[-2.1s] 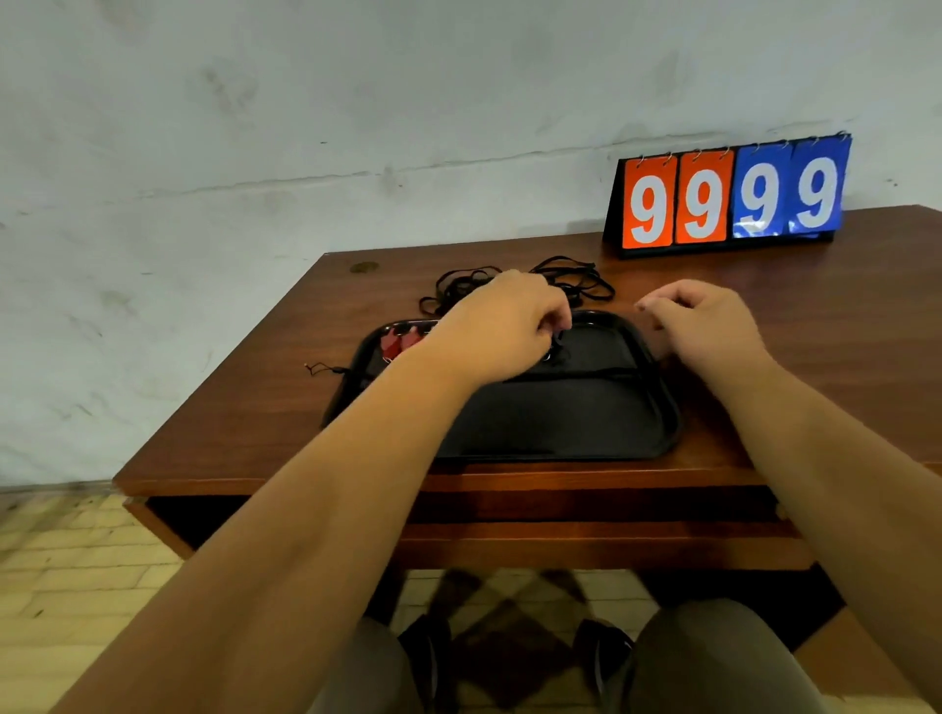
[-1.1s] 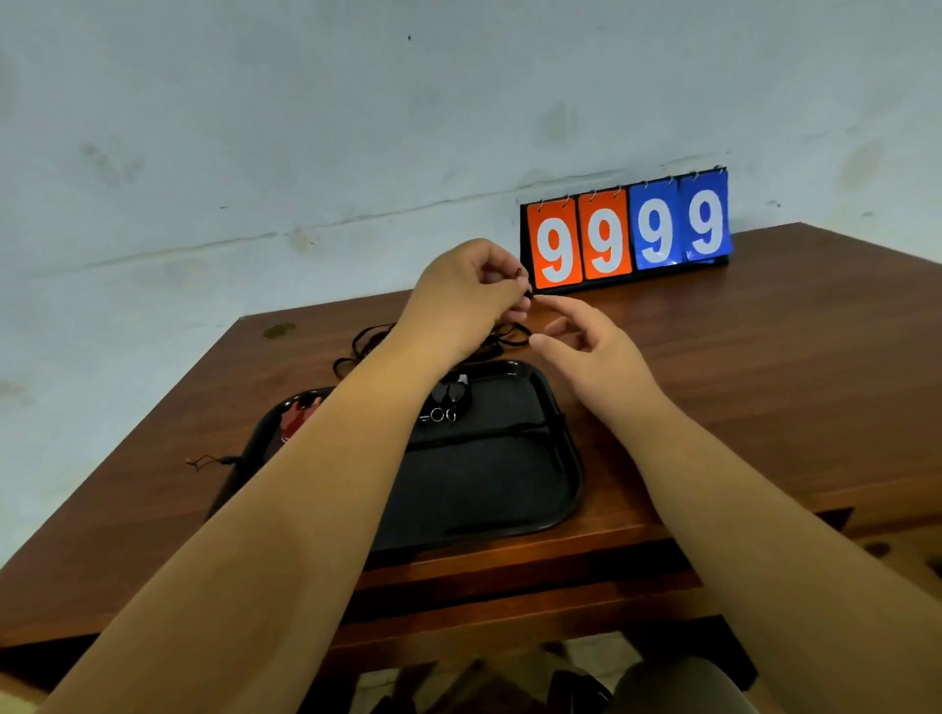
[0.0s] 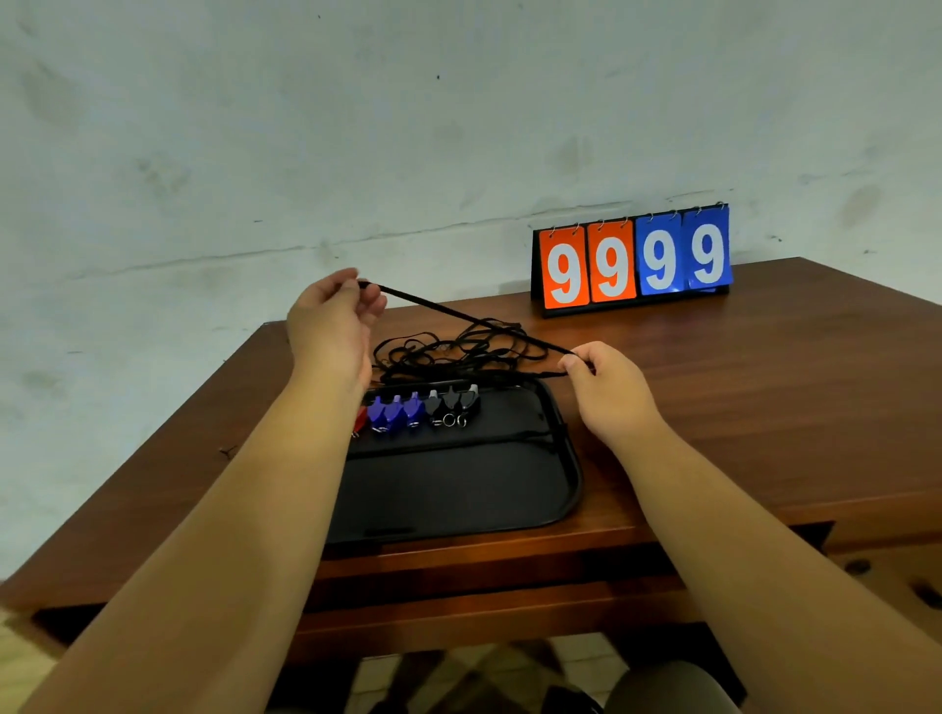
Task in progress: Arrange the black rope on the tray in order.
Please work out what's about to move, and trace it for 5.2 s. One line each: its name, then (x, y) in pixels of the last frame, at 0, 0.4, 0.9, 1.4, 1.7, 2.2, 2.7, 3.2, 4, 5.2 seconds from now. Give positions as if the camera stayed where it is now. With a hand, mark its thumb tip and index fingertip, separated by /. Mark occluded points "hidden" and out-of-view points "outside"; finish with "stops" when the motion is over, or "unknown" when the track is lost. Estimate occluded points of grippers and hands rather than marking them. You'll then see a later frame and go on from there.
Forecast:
black lanyard rope: (493, 325) (490, 320) (477, 371) (551, 354) (540, 333) (533, 314) (534, 323) (484, 375) (455, 379) (417, 441)
left hand: (353, 294)/(359, 280) (299, 296)/(307, 278) (351, 319)/(365, 299) (569, 337)/(559, 347) (528, 316)/(539, 326) (479, 294)/(495, 302) (450, 290)/(461, 305) (426, 289)/(434, 303) (370, 317)/(403, 308) (221, 432)/(228, 442)
right hand: (572, 354)/(563, 358) (593, 347)/(578, 354) (583, 342)/(563, 347) (577, 345)/(559, 343) (559, 347)/(549, 361) (572, 336)/(544, 352) (611, 327)/(578, 341) (560, 313)/(571, 294) (509, 287)/(493, 274) (551, 396)/(544, 399)

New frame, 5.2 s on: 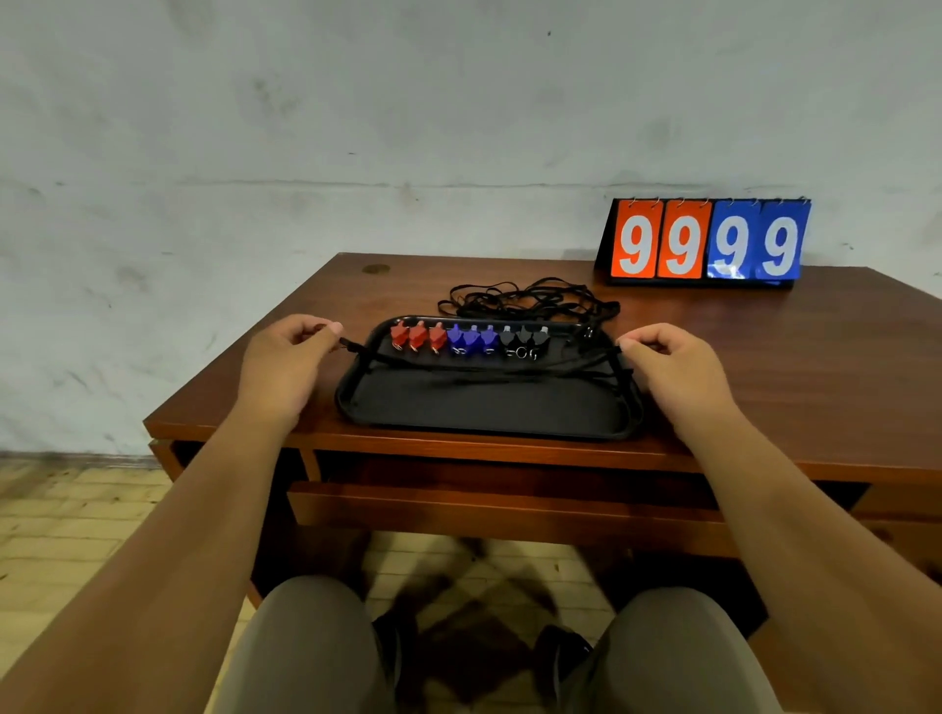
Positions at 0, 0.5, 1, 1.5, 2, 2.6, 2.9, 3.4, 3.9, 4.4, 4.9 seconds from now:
black lanyard rope: hidden hidden hidden hidden (591, 327) (608, 319) (623, 313) (654, 292) (600, 277) (523, 282) (492, 321)
left hand: (336, 322)/(339, 333) (330, 331)/(330, 341) (310, 317)/(318, 337) (352, 306)/(366, 297) (559, 308)/(571, 312) (597, 304)/(599, 304) (646, 280)/(653, 280) (615, 253)/(629, 258) (487, 225)/(504, 226) (387, 252)/(400, 250) (347, 307)/(360, 307)
right hand: (628, 338)/(620, 340) (622, 353)/(615, 356) (626, 347)/(615, 346) (629, 325)/(621, 329) (638, 315)/(622, 325) (645, 308)/(637, 297) (638, 301)/(650, 272) (647, 299)/(642, 296) (650, 305)/(641, 309) (653, 298)/(639, 320) (631, 318)/(628, 326)

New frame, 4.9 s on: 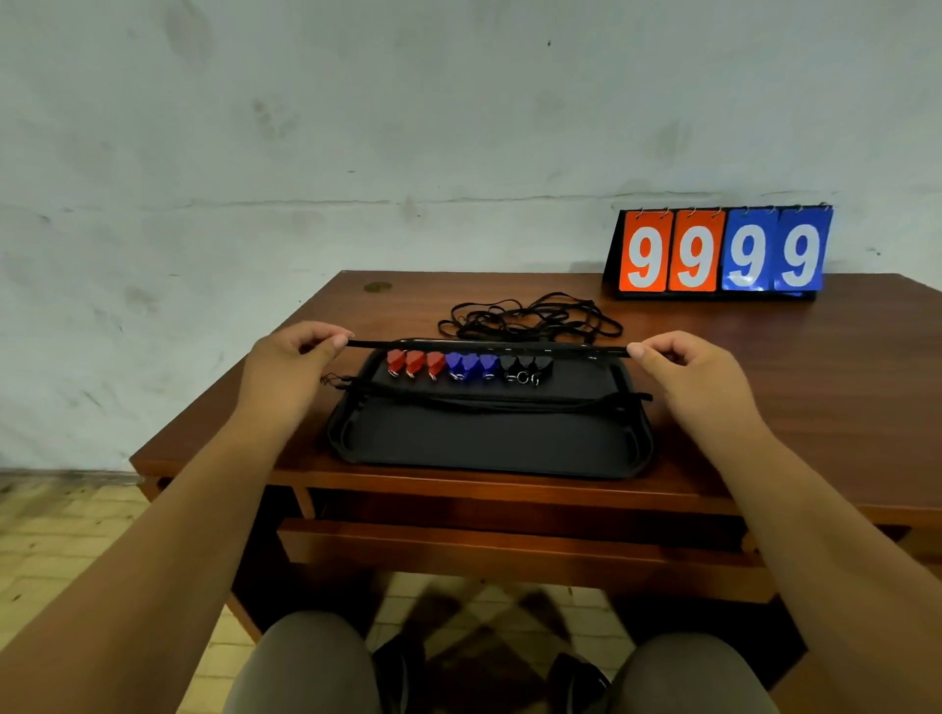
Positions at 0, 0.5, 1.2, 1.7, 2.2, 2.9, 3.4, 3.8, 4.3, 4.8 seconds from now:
black lanyard rope: (489, 347) (481, 395) (480, 401) stops
black lanyard rope: hidden hidden hidden hidden hidden (503, 323) (508, 316) (566, 302) (607, 295) (551, 294)
left hand: (338, 336)/(351, 336) (326, 361)/(343, 367) (316, 361)/(337, 365) (294, 354)/(308, 349) (417, 316)/(422, 295) (469, 315)/(458, 319) (473, 272)/(479, 280) (586, 240)/(595, 247) (582, 239)/(593, 245) (444, 273)/(450, 251)
right hand: (638, 343)/(634, 351) (620, 372)/(621, 377) (622, 369)/(618, 379) (636, 350)/(625, 366) (625, 306)/(611, 322) (611, 317)/(603, 327) (612, 311)/(603, 320) (600, 306)/(600, 277) (612, 313)/(610, 319) (625, 317)/(619, 318)

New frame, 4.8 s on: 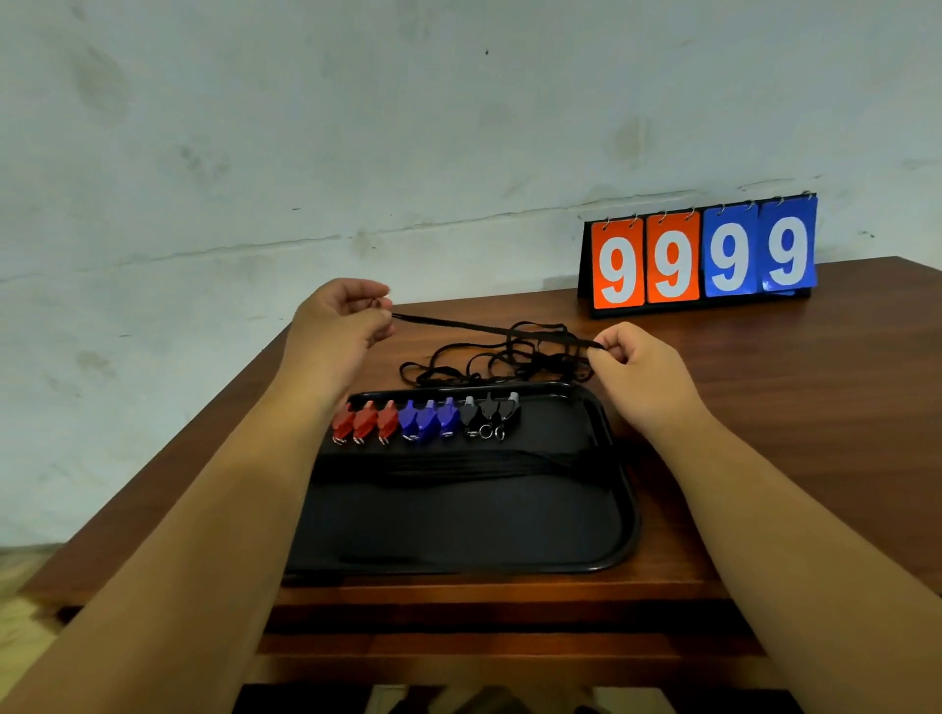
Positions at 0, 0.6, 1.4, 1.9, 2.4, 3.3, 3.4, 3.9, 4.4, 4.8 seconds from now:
black lanyard rope: (508, 333) (450, 340) (396, 418) (394, 372) (391, 317) (422, 407) (424, 417) (435, 457) (436, 460) (450, 464)
left hand: (381, 323)/(386, 298) (284, 325)/(280, 299) (256, 356)/(254, 330) (352, 268)/(353, 234) (328, 271)/(320, 247) (248, 401)/(245, 384) (249, 413)/(245, 399) (260, 442)/(259, 431) (257, 444)/(254, 431) (247, 444)/(246, 429)
right hand: (595, 350)/(589, 351) (595, 361)/(595, 364) (617, 361)/(605, 349) (394, 357)/(400, 303) (398, 319)/(363, 337) (579, 404)/(567, 406) (585, 411)/(571, 411) (588, 435)/(570, 426) (587, 444)/(575, 432) (596, 431)/(585, 433)

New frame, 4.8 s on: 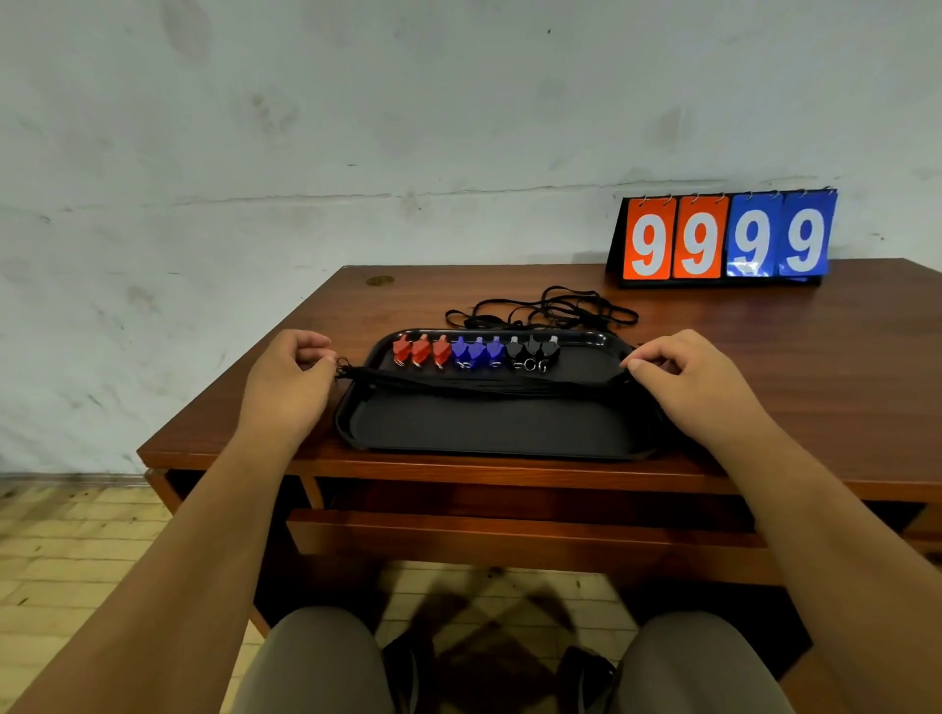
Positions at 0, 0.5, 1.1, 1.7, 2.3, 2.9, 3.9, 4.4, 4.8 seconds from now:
black lanyard rope: hidden hidden (571, 307) (597, 295) (616, 282) (617, 272) (592, 307) (585, 298) (612, 295)
left hand: (328, 352)/(327, 340) (414, 327)/(429, 316) (537, 315)/(548, 313) (589, 271)/(609, 271) (569, 247)/(581, 250) (518, 259)/(522, 257) (577, 269)/(586, 261) (576, 247)/(581, 239) (597, 253)/(612, 244)
right hand: (633, 362)/(622, 363) (649, 324)/(632, 329) (631, 297)/(619, 301) (613, 303)/(612, 274) (628, 289)/(619, 297) (742, 275)/(728, 271) (585, 323)/(579, 297) (603, 303)/(593, 305) (607, 303)/(600, 309)

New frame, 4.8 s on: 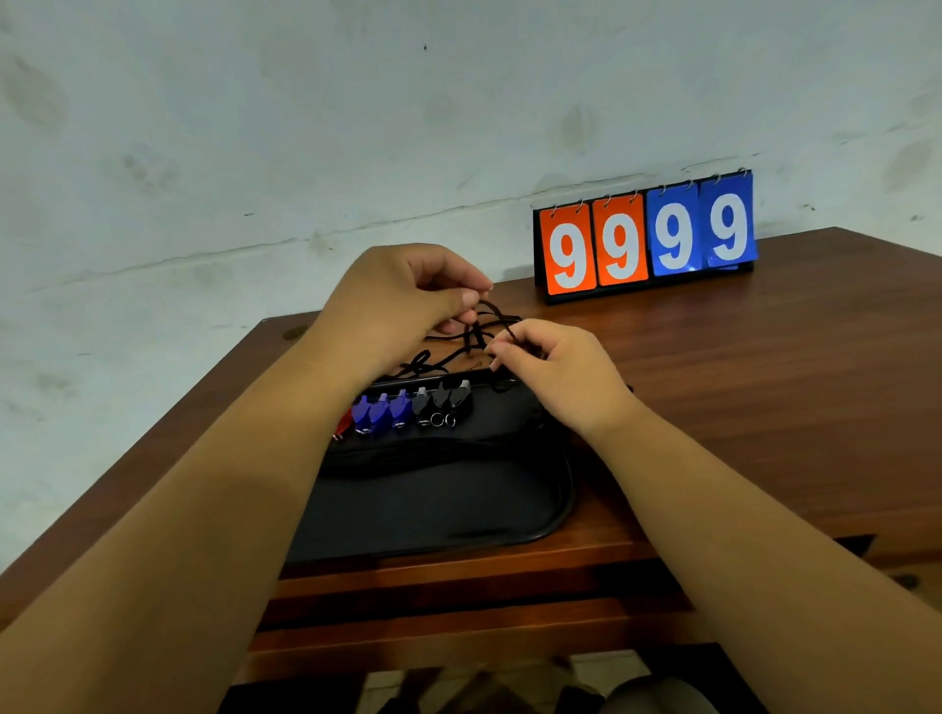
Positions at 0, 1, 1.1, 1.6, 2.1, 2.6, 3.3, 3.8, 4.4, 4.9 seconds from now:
black lanyard rope: (508, 333) (407, 370) (404, 380) (411, 400) (410, 433) (417, 448) stops
black lanyard rope: hidden hidden hidden hidden hidden hidden hidden (494, 351) (534, 349) (551, 322)
left hand: (466, 298)/(480, 286) (230, 408)/(231, 388) (224, 413)/(220, 395) (229, 447)/(233, 444) (230, 453)/(233, 449) (191, 447)/(207, 438) (278, 431)/(283, 403) (440, 380)/(453, 372) (523, 355)/(535, 338) (533, 316)/(546, 310)
right hand: (499, 345)/(492, 353) (542, 332)/(534, 329) (535, 345)/(528, 336) (554, 374)/(543, 369) (543, 399)/(530, 405) (548, 396)/(531, 406) (559, 381)/(545, 389) (561, 328)/(549, 335) (549, 354)/(547, 367) (596, 305)/(570, 317)

